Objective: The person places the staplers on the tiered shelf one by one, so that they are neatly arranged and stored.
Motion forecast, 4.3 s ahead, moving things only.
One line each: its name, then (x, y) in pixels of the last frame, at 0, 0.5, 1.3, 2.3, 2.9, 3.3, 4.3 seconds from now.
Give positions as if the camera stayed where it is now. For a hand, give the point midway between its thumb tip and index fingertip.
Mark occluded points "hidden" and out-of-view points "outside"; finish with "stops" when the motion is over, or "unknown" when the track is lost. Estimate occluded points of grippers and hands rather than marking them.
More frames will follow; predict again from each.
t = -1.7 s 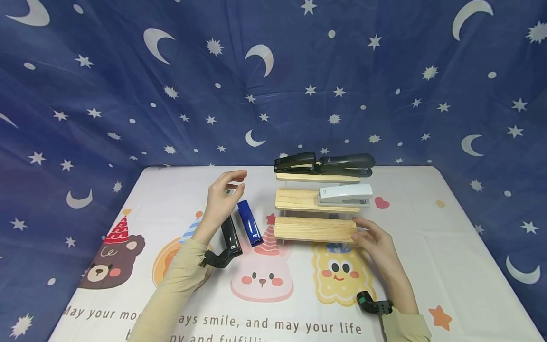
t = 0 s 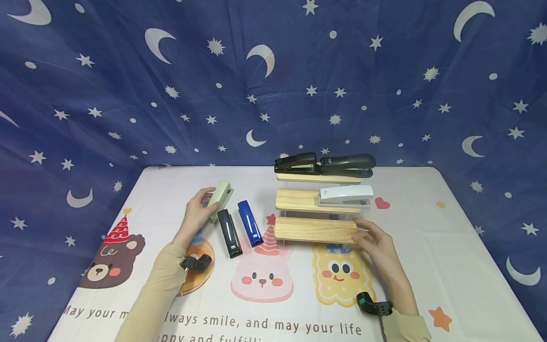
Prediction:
pale green stapler: (220, 199) (220, 200) (216, 195) (222, 183) (234, 181) (246, 180) (259, 186)
left hand: (216, 195) (216, 195) (210, 189) (218, 178) (231, 177) (243, 178) (257, 185)

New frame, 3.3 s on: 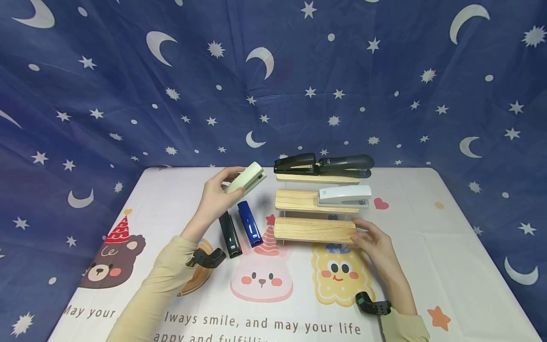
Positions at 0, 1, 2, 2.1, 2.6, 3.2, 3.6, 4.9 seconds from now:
pale green stapler: (245, 181) (258, 186) (288, 193) stops
left hand: (242, 179) (256, 185) (287, 190) (288, 191) (293, 192) (294, 189) (291, 189) (225, 201)

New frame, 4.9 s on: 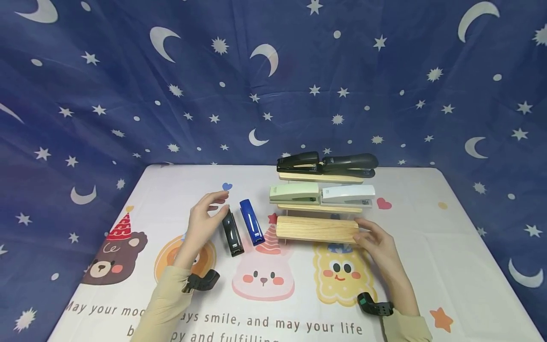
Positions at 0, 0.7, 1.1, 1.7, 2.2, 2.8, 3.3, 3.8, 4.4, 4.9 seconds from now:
glossy black stapler: (232, 233) (232, 233) (231, 231) (230, 229) (228, 227) (226, 228) (224, 228) (225, 224) (237, 221) (252, 219)
left hand: (228, 199) (220, 219) (226, 224) (230, 227) (226, 228) (223, 228) (221, 227) (221, 224) (233, 221) (250, 219)

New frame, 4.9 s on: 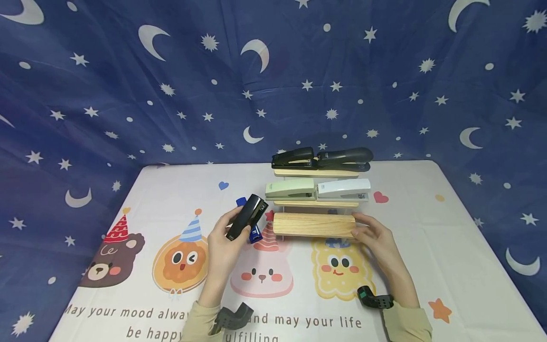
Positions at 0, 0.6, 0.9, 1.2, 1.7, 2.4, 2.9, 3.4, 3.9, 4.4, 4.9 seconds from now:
glossy black stapler: (247, 217) (276, 216) (292, 215) (307, 214) (329, 215) (344, 219) (344, 221) (342, 221) stops
left hand: (245, 217) (276, 217) (292, 215) (308, 215) (327, 215) (343, 217) (343, 218) (342, 217) (333, 217) (305, 215) (269, 209)

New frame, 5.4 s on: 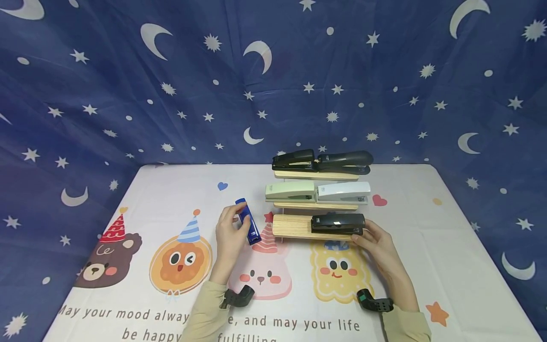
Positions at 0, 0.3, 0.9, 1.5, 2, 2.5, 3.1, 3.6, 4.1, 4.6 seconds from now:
blue stapler: (249, 221) (248, 221) (246, 217) (244, 216) (243, 215) (238, 211) (236, 208) (245, 210) (257, 218) (277, 220)
left hand: (247, 210) (243, 210) (250, 214) (244, 215) (242, 216) (236, 212) (236, 207) (245, 209) (259, 217) (277, 218)

